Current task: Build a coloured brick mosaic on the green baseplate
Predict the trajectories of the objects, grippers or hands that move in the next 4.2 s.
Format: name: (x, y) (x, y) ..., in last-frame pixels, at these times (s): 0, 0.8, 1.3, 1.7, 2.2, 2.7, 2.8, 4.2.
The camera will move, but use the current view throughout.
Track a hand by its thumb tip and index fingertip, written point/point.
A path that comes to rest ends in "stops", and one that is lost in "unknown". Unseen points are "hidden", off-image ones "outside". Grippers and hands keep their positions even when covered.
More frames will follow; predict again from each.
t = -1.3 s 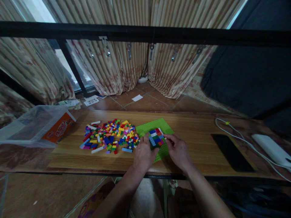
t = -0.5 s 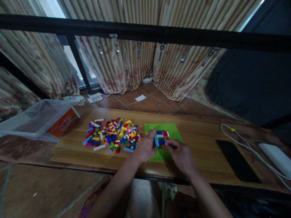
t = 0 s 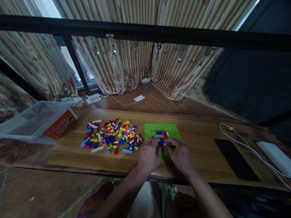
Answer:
small pink brick: (165, 145) (162, 144) (161, 143) (156, 143) (134, 143) hidden hidden hidden
left hand: (158, 148)/(161, 141) (162, 145)/(164, 152) (162, 143)/(162, 147) (155, 142)/(155, 148) (123, 130)/(120, 127) (122, 127)/(120, 124) (123, 126)/(123, 124) (151, 141)/(152, 142)
right hand: (166, 145)/(163, 142) (164, 147)/(160, 146) (162, 146)/(161, 144) (157, 146)/(155, 145) (136, 145)/(133, 146) (138, 143)/(136, 140) (140, 142)/(137, 139) (167, 147)/(163, 144)

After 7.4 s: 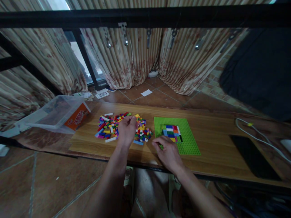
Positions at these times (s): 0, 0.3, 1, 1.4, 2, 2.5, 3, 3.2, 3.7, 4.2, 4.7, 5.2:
left hand: (135, 117)/(138, 122) (135, 117)/(137, 121) (130, 114)/(129, 117) (126, 115)/(126, 117) (118, 116)/(118, 116) (113, 116)/(112, 116) (111, 117)/(111, 116) (112, 117)/(111, 116) (111, 117)/(111, 117) (112, 117)/(112, 116) (114, 118)/(114, 116) (124, 118)/(123, 117)
right hand: (154, 142)/(152, 146) (156, 142)/(153, 144) (148, 148)/(145, 151) (148, 149)/(145, 151) (146, 147)/(143, 148) (154, 139)/(150, 136) (152, 138)/(149, 133) (150, 139)/(147, 133) (141, 143)/(136, 139) (119, 145)/(117, 144) (122, 142)/(120, 140) (135, 137)/(130, 136)

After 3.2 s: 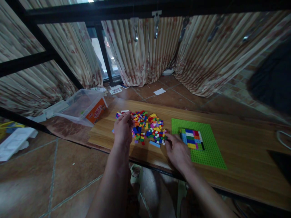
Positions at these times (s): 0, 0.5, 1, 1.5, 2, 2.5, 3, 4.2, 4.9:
small lilac brick: hidden hidden hidden hidden hidden (230, 148) (242, 154) (204, 146) hidden
left hand: (133, 114)/(132, 113) (131, 114)/(131, 114) (132, 114)/(132, 113) (134, 115)/(134, 114) (146, 116)/(143, 115) (194, 145)/(198, 145) (197, 147)/(199, 150) (184, 151)/(187, 148) (185, 152)/(185, 148)
right hand: (168, 141)/(164, 134) (160, 145)/(153, 139) (136, 143)/(133, 142) (139, 140)/(136, 138) (155, 137)/(149, 136) (199, 140)/(193, 144) (200, 146)/(196, 146) (187, 144)/(183, 144) (188, 140)/(194, 132)

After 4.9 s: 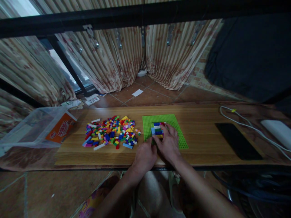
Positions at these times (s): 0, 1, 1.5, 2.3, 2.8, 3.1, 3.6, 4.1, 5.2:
green baseplate with brick mosaic: (164, 132) (164, 132) (164, 132) (159, 133) (174, 135) (172, 135) (197, 122) (180, 131) (161, 139)
yellow brick: (160, 136) (160, 136) (160, 136) (160, 136) (164, 129) (162, 128) (170, 124) (181, 118) (153, 131)
left hand: (155, 146)/(156, 142) (155, 147)/(156, 139) (154, 143)/(156, 139) (140, 136)/(142, 132) (137, 135)/(137, 133) (139, 135)/(139, 134) (139, 130)/(139, 127) (135, 129)/(136, 127) (151, 147)/(152, 141)
right hand: (155, 134)/(160, 125) (155, 135)/(160, 125) (168, 128)/(167, 125) (156, 142)/(156, 124) (164, 131)/(176, 122) (163, 133)/(170, 122) (220, 115)/(206, 108) (181, 124)/(185, 115) (168, 134)/(167, 128)

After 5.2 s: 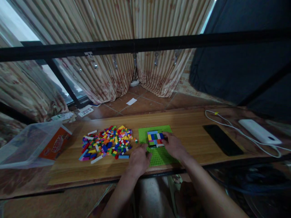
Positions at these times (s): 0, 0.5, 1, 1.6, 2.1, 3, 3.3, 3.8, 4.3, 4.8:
left hand: (149, 154)/(149, 148) (148, 157)/(150, 149) (151, 158)/(150, 150) (150, 155)/(149, 149) (149, 154)/(147, 149) (149, 155)/(149, 151) (149, 154)/(148, 150) (134, 147)/(137, 145) (118, 158)/(124, 157) (124, 157)/(129, 156)
right hand: (163, 140)/(162, 134) (163, 141)/(161, 135) (163, 140)/(162, 135) (162, 141)/(162, 135) (163, 141)/(162, 136) (162, 142)/(162, 136) (162, 142)/(162, 136) (160, 139)/(159, 135) (155, 141)/(153, 141) (167, 133)/(165, 133)

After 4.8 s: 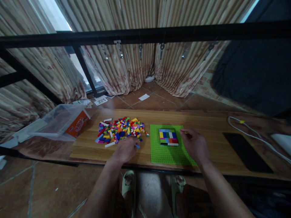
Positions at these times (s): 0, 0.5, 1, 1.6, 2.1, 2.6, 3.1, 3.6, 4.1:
long light blue brick: (137, 146) (140, 136) (159, 139) (163, 139) (145, 138) (130, 136) stops
left hand: (134, 147)/(139, 147) (143, 137)/(144, 136) (159, 135)/(162, 134) (162, 140)/(166, 135) (131, 131)/(135, 128) (113, 130)/(115, 127) (103, 130)/(103, 127) (113, 130)/(115, 128) (124, 130)/(127, 127)
right hand: (182, 132)/(179, 131) (181, 132)/(179, 133) (174, 134)/(171, 134) (167, 139)/(164, 139) (163, 141)/(161, 141) (159, 142)/(158, 142) stops

